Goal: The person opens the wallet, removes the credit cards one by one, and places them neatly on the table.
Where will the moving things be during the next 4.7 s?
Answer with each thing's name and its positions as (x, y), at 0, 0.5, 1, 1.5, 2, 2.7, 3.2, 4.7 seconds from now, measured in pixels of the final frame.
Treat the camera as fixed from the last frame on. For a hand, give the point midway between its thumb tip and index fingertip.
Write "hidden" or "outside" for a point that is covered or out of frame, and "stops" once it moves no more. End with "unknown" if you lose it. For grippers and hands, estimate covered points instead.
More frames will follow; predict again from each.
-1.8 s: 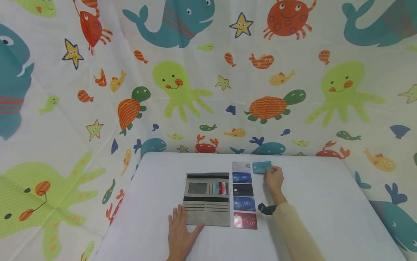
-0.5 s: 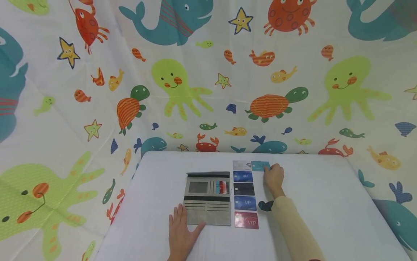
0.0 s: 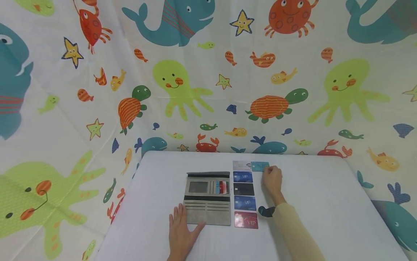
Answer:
right hand: (265, 169) (262, 171) (249, 171) (235, 173) (224, 177) (215, 184) (215, 185) (216, 187)

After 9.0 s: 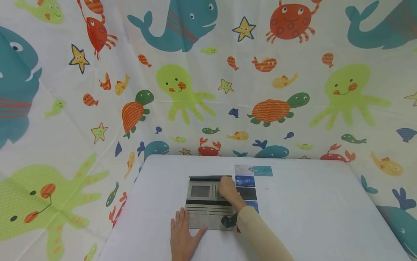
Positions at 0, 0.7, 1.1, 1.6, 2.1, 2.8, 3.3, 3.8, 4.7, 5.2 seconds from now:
teal credit card: hidden (220, 192) (221, 192) (222, 192) (222, 191) (222, 191) (224, 189) (226, 189) (241, 181) (258, 179)
right hand: (217, 188) (219, 189) (221, 189) (224, 190) (220, 189) (220, 188) (222, 188) (227, 189) (246, 181) (264, 179)

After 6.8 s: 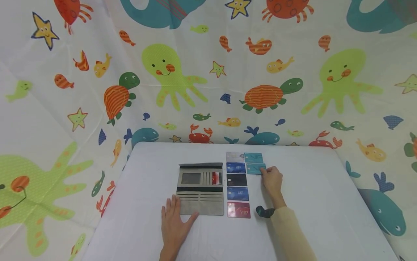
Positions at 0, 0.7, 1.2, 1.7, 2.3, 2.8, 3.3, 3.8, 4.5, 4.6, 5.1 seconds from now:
right hand: (262, 171) (261, 170) (261, 170) (261, 171) (254, 169) (246, 171) (242, 173) (235, 173) (221, 174) (219, 175) (214, 174)

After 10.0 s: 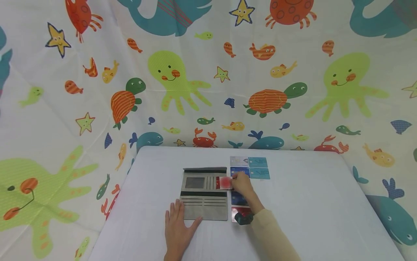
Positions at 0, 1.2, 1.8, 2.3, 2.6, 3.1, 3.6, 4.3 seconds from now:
red and white credit card: (227, 183) (240, 176) (254, 177) (263, 184) stops
right hand: (228, 181) (247, 173) (261, 178) (271, 184) (272, 186) stops

